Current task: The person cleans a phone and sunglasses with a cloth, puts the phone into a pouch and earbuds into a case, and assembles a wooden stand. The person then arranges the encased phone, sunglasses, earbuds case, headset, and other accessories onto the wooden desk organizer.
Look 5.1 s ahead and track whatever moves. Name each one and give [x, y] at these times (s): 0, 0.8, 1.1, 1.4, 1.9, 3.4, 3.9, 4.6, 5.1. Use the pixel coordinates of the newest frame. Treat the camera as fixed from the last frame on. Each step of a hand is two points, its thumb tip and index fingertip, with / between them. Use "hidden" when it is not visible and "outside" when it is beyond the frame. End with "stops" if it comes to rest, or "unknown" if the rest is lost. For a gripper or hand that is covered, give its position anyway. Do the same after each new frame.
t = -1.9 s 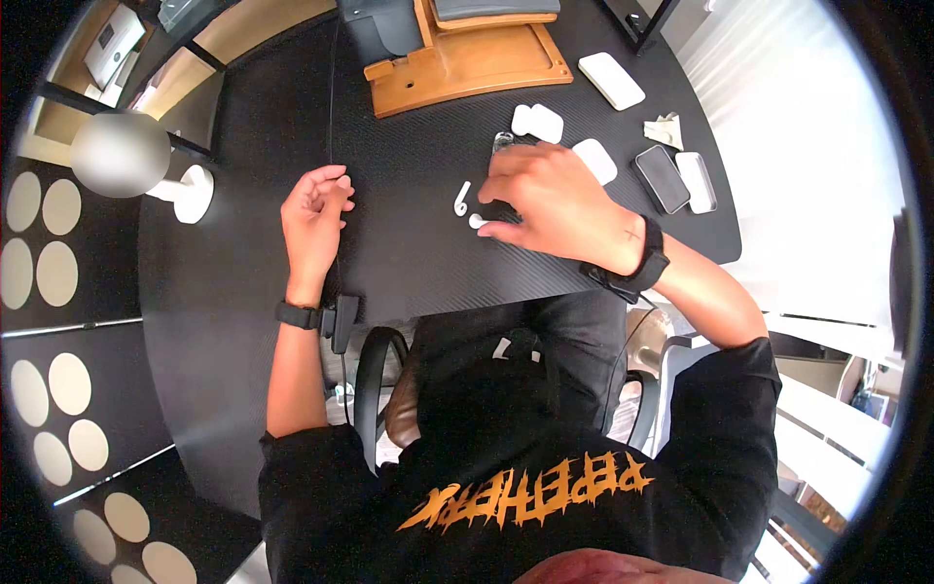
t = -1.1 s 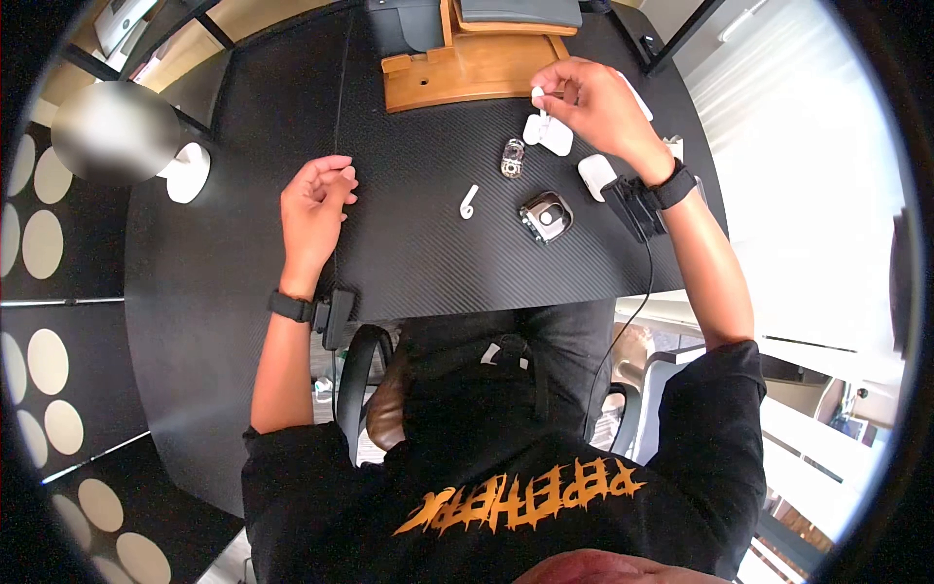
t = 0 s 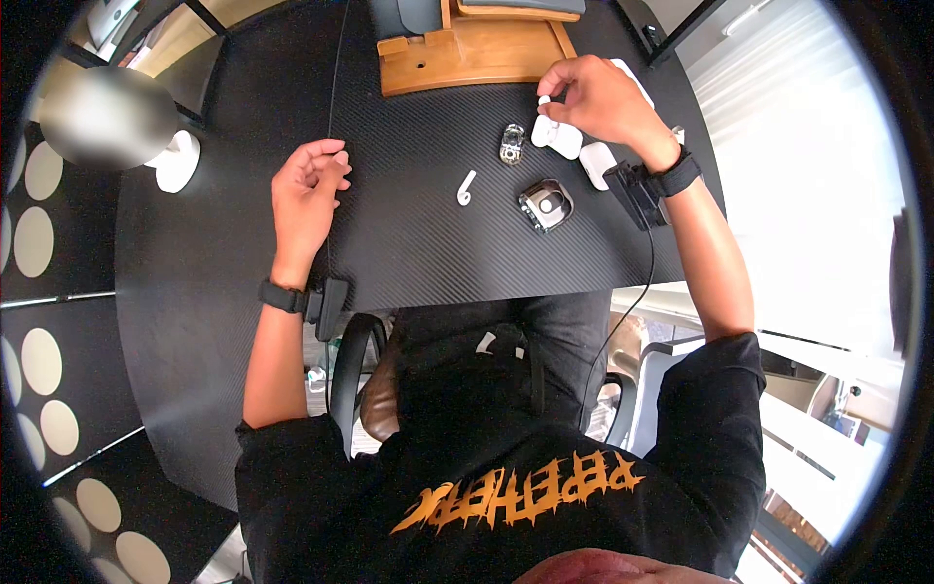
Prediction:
white wireless earbud: [466, 188] [466, 188] [466, 188] [466, 188] [466, 188] [425, 157] [409, 178] hidden hidden
white earbud charging case: [558, 136] [558, 136] [558, 136] [552, 138] [497, 102] [382, 166] [387, 177] [400, 168] [417, 172]
left hand: [342, 157]/[341, 147] [342, 157]/[341, 146] [343, 157]/[342, 146] [343, 156]/[341, 146] [349, 159]/[347, 145] [400, 189]/[385, 139] [406, 197]/[388, 153] [407, 196]/[394, 153] [416, 208]/[407, 146]
right hand: [546, 111]/[548, 98] [552, 116]/[550, 100] [555, 125]/[563, 113] [553, 133]/[566, 110] [515, 129]/[520, 91] [434, 167]/[426, 155] [412, 184]/[421, 174] [413, 187]/[423, 125] [419, 199]/[432, 158]

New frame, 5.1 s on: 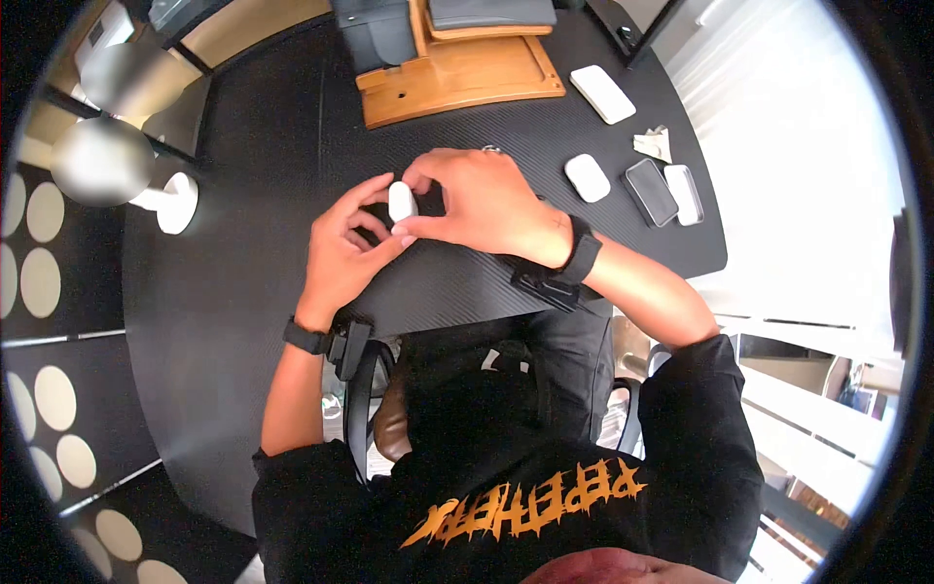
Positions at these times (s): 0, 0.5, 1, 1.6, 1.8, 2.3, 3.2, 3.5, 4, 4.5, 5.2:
glossy black and clear case: [532, 222] [532, 222] [530, 220] [502, 155] [498, 158] [500, 156] [606, 91] [607, 88] [611, 84] [520, 67] [462, 56]
flat white rectangular power bank: [603, 93] [603, 93] [603, 93] [603, 93] [603, 93] [603, 93] [603, 93] [603, 93] [589, 86] [493, 73] [451, 65]
left hand: [405, 237]/[391, 177] [388, 221]/[374, 174] [388, 219]/[367, 170] [392, 220]/[369, 175] stops
right hand: [405, 229]/[415, 188] [527, 154]/[540, 122] [555, 242]/[532, 189] [520, 177]/[501, 126] [508, 178]/[497, 129] [505, 180]/[498, 133] [602, 115]/[619, 88] [598, 105]/[627, 84] [594, 99]/[616, 76] [501, 91]/[525, 58] [440, 84]/[489, 64]

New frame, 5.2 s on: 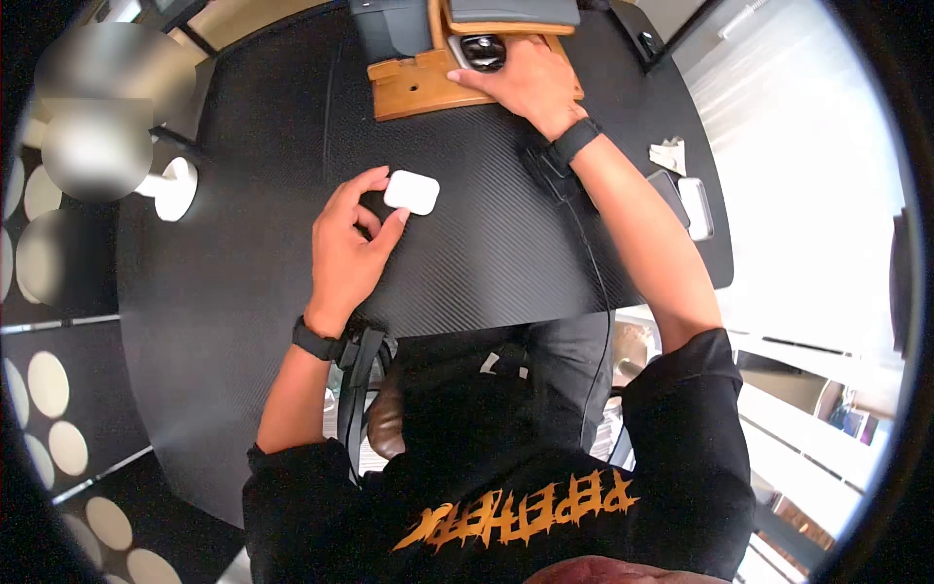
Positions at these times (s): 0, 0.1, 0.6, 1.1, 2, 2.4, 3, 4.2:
gray metal tin with lid: [680, 204] [680, 204] [680, 204] [683, 201] [663, 197] [656, 195] [650, 189] [537, 50]
right hand: [458, 78]/[509, 61] [471, 82]/[524, 67] [696, 205]/[719, 184] [684, 231]/[716, 205] [657, 240]/[666, 192] [634, 232]/[643, 202] [631, 217]/[633, 194] [522, 84]/[520, 62]

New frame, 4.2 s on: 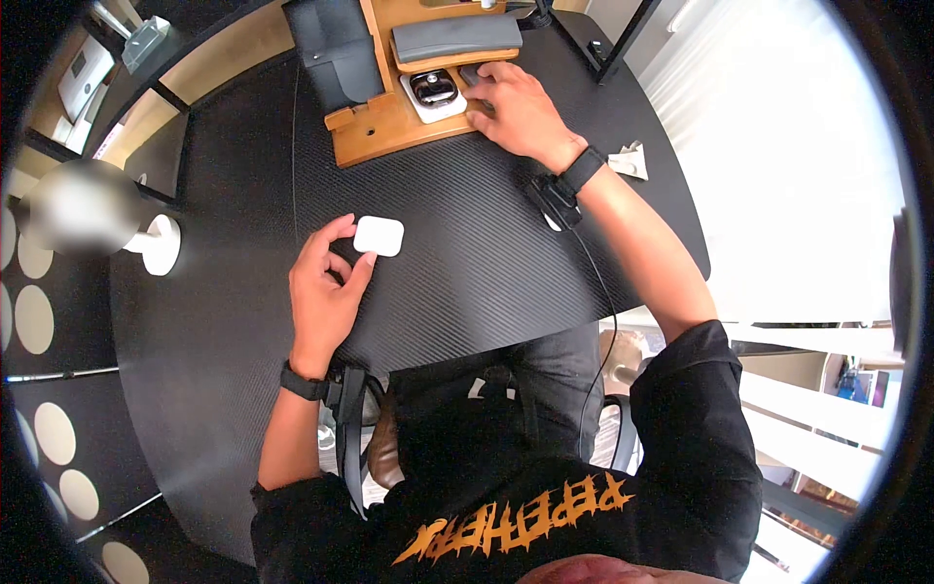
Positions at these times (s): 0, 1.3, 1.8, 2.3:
rounded white pebble-shaped case: hidden [533, 123] [491, 82] [470, 82]
left hand: [364, 259]/[349, 218] [380, 271]/[367, 232] [381, 270]/[366, 235] [385, 277]/[372, 234]
right hand: [474, 114]/[471, 93] [523, 145]/[536, 111] [476, 94]/[498, 72] [475, 107]/[485, 82]

